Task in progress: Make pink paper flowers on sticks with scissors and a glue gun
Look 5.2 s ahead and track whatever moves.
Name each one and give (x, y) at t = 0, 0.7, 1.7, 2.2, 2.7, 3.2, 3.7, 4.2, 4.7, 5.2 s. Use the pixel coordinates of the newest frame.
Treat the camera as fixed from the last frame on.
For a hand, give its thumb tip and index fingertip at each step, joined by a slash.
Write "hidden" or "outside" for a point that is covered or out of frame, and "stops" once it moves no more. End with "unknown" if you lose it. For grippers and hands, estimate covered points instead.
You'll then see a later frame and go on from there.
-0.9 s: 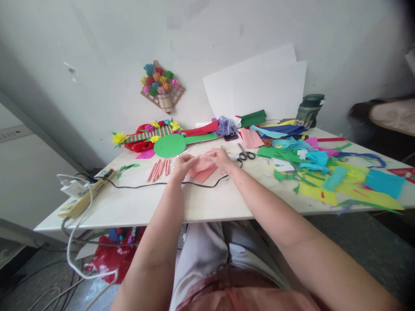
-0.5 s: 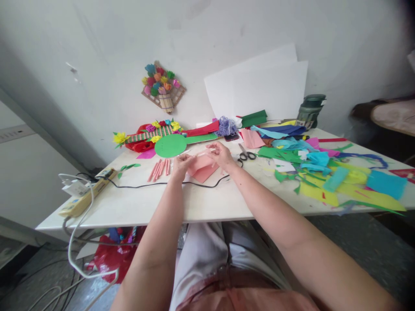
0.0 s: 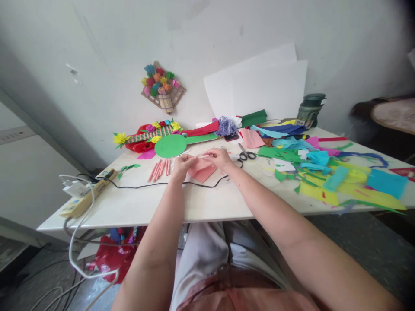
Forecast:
pink crepe paper square: (202, 162) (196, 157) (197, 166) (199, 168) stops
left hand: (197, 157)/(195, 160) (187, 151)/(186, 153) (191, 155)/(191, 158) (194, 158)/(196, 156) (195, 160)/(197, 154) (196, 161)/(196, 162) stops

